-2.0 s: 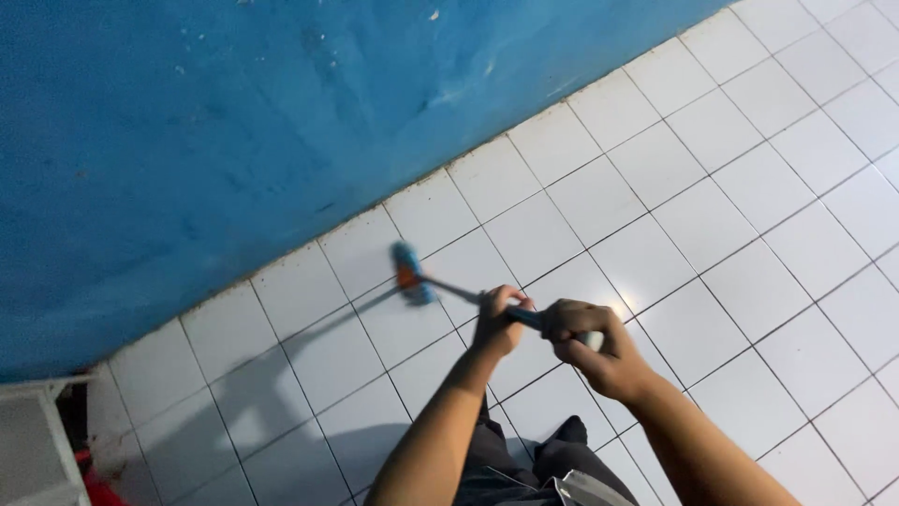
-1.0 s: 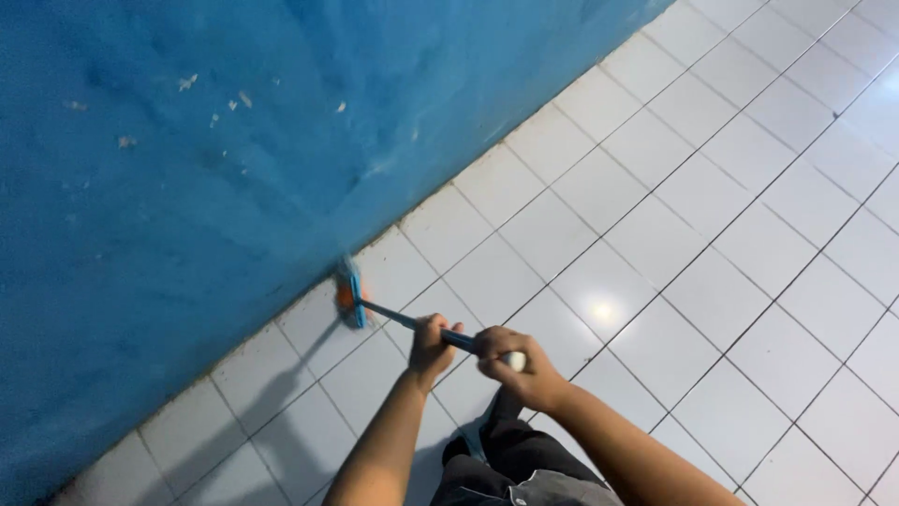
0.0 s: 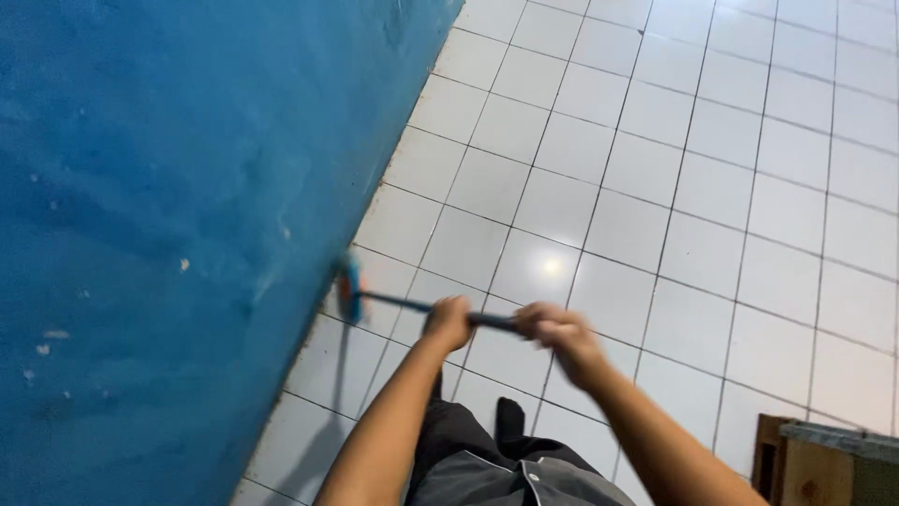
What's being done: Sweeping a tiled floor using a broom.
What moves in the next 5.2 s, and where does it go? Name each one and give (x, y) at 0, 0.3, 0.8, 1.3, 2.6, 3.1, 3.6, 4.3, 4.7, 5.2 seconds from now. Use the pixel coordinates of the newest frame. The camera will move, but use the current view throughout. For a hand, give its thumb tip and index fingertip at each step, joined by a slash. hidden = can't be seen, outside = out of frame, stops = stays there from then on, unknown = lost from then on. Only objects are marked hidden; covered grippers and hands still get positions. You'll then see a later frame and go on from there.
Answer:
broom with blue and orange head and metal handle: (413, 305) (410, 307) (545, 261) (422, 266) (479, 282) (645, 259) (529, 213) (602, 213) (679, 286) (735, 447)
left hand: (475, 321)/(464, 315) (475, 317)/(462, 315) (564, 313)/(559, 314) (471, 311)/(470, 297) (500, 324)/(504, 316) (656, 311)/(658, 310) (547, 278)/(551, 264) (617, 283)/(617, 283) (681, 383)/(680, 376) outside/(664, 493)
right hand: (541, 329)/(536, 344) (535, 319)/(527, 333) (550, 356)/(564, 360) (535, 309)/(519, 323) (589, 331)/(577, 342) (738, 337)/(737, 352) (646, 260)/(622, 273) (664, 272)/(667, 295) (756, 426)/(750, 452) (738, 477)/(730, 502)

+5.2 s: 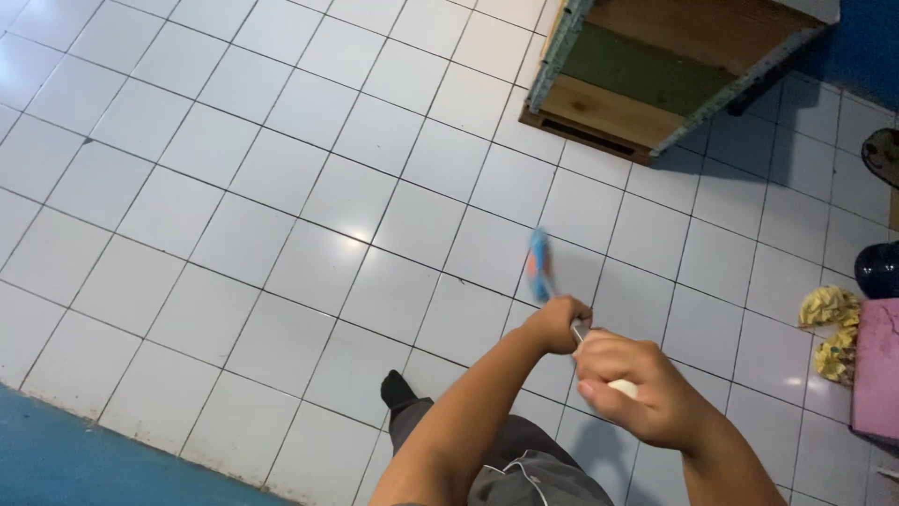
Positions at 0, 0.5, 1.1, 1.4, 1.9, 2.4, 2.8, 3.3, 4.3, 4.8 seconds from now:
broom with blue and orange head and metal handle: (551, 291) (409, 284) (501, 227) (439, 229) (406, 222) (603, 211) (497, 180) (665, 92) (601, 14) (543, 21)
left hand: (605, 333)/(578, 329) (464, 322)/(462, 314) (587, 256)/(565, 265) (514, 270)/(497, 275) (485, 255)/(459, 256) (626, 273)/(623, 255) (529, 212)/(521, 208) (708, 118)/(680, 133) (645, 61)/(630, 65) (579, 87)/(566, 91)
right hand: (588, 387)/(608, 398) (529, 329)/(533, 344) (686, 264)/(679, 293) (538, 281)/(550, 296) (531, 262)/(532, 276) (665, 237)/(666, 249) (605, 170)/(611, 182) (865, 38)/(863, 66) outside outside

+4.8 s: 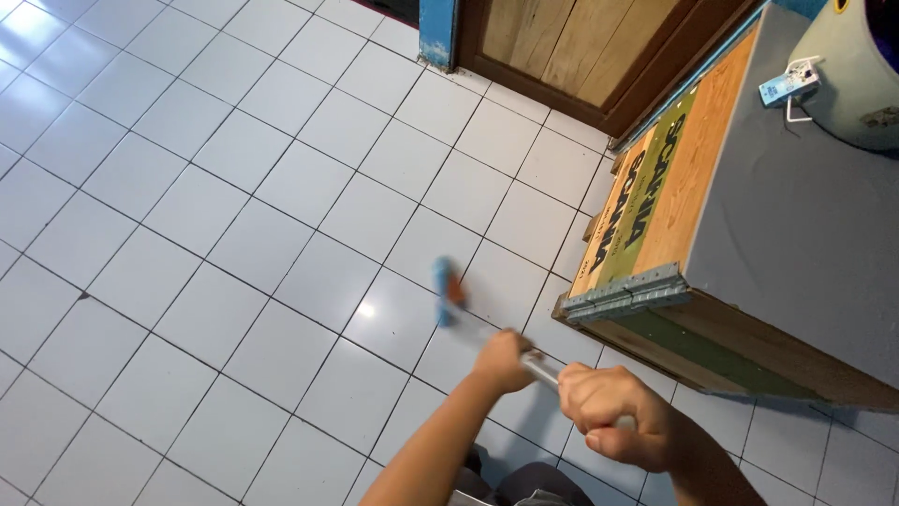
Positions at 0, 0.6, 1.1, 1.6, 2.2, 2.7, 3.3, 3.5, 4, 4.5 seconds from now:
broom with blue and orange head and metal handle: (482, 330) (460, 232) (603, 166) (507, 190) (646, 143) (467, 159) (604, 48) (650, 47) (514, 65) (519, 7)
left hand: (543, 362)/(527, 361) (541, 248)/(512, 243) (630, 218)/(620, 207) (552, 206)/(539, 212) (658, 211)/(654, 202) (516, 210)/(503, 215) (646, 115)/(632, 112) (654, 118)/(645, 115) (553, 107)/(543, 112) (556, 15)/(549, 27)
right hand: (602, 446)/(617, 438) (617, 224)/(608, 235) (651, 179)/(663, 183) (628, 174)/(633, 179) (681, 176)/(702, 184) (565, 169)/(576, 177) (702, 47)/(713, 59) (654, 56)/(674, 62) (621, 19)/(624, 23) outside

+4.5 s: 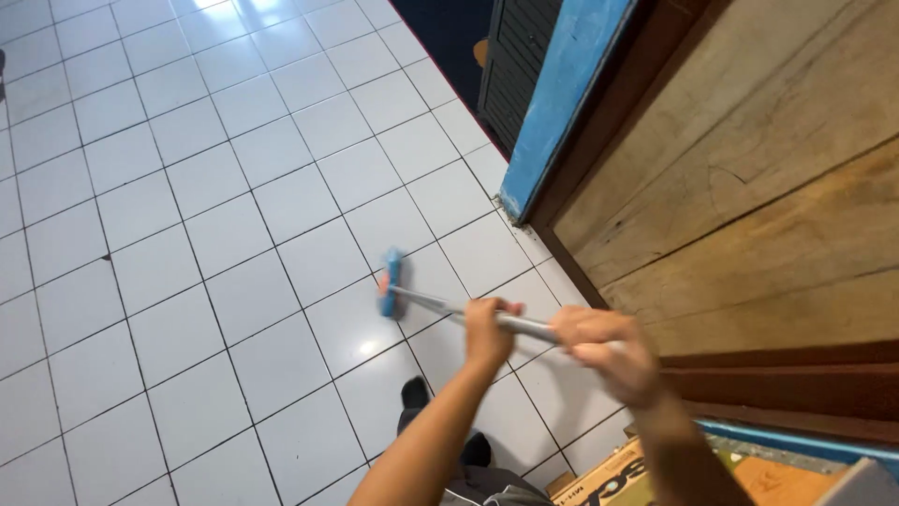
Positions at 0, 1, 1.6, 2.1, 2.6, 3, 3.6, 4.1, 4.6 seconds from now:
broom with blue and orange head and metal handle: (444, 306) (300, 274) (389, 154) (323, 189) (444, 100) (449, 105) (318, 169) (360, 126) (259, 259)
left hand: (520, 305)/(506, 312) (379, 292)/(371, 295) (453, 188)/(444, 176) (394, 207)/(389, 210) (515, 120)/(504, 122) (497, 145)/(495, 141) (387, 163)/(378, 180) (422, 149)/(419, 152) (339, 258)/(328, 259)
right hand: (584, 352)/(582, 362) (382, 291)/(400, 294) (400, 163)/(418, 160) (410, 156)/(423, 157) (535, 24)/(554, 32) (490, 85)/(506, 85) (426, 110)/(435, 115) (409, 103)/(421, 102) (358, 208)/(368, 206)

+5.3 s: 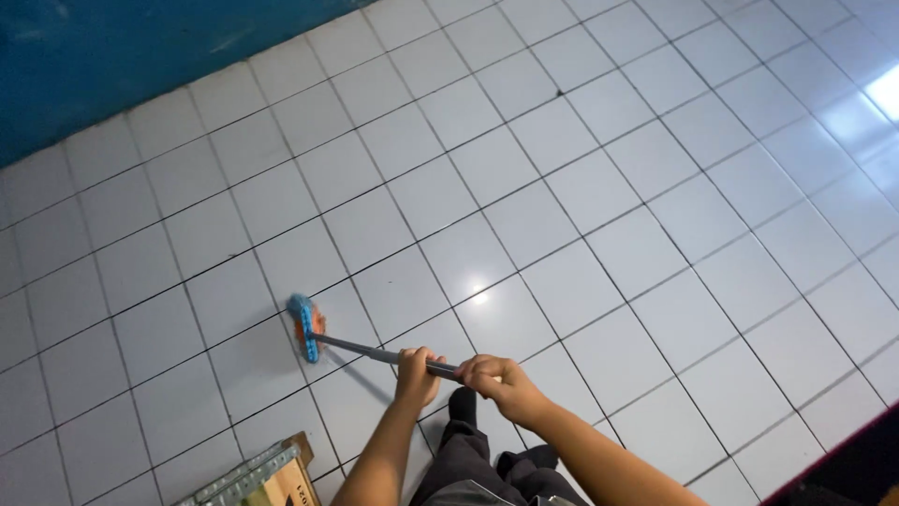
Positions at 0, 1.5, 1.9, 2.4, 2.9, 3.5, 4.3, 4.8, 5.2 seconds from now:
broom with blue and orange head and metal handle: (372, 353) (438, 278) (559, 203) (509, 150) (333, 217) (380, 96) (301, 70) outside outside
left hand: (445, 358)/(432, 361) (480, 290)/(483, 285) (604, 224)/(592, 223) (569, 185)/(561, 174) (395, 231)/(394, 226) (418, 142)/(419, 148) (365, 98)/(367, 94) (420, 22)/(414, 22) outside
right hand: (470, 381)/(486, 398) (543, 295)/(549, 305) (625, 207)/(642, 211) (630, 157)/(631, 161) (410, 199)/(420, 208) (347, 137)/(359, 136) (363, 17)/(377, 25) outside outside

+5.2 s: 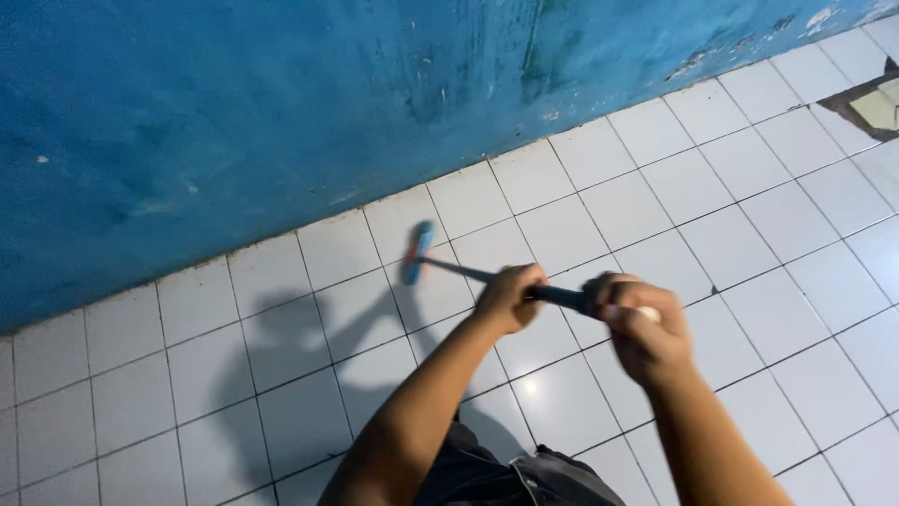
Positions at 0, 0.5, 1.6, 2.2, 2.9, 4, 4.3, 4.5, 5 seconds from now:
broom with blue and orange head and metal handle: (472, 273) (408, 286) (484, 290) (716, 274) (562, 175) (693, 140) (583, 167) (633, 171) (792, 140)
left hand: (540, 294)/(542, 288) (464, 313)/(470, 311) (532, 317)/(523, 315) (740, 325)/(728, 326) (591, 235)/(593, 226) (710, 212)/(722, 210) (598, 231)/(602, 226) (655, 233)/(663, 229) (783, 212)/(780, 214)
right hand: (614, 320)/(622, 334) (487, 329)/(507, 336) (595, 298)/(590, 323) (805, 331)/(824, 349) (689, 202)/(656, 210) (784, 165)/(797, 190) (707, 180)/(675, 199) (769, 180)/(748, 198) (815, 146)/(821, 173)

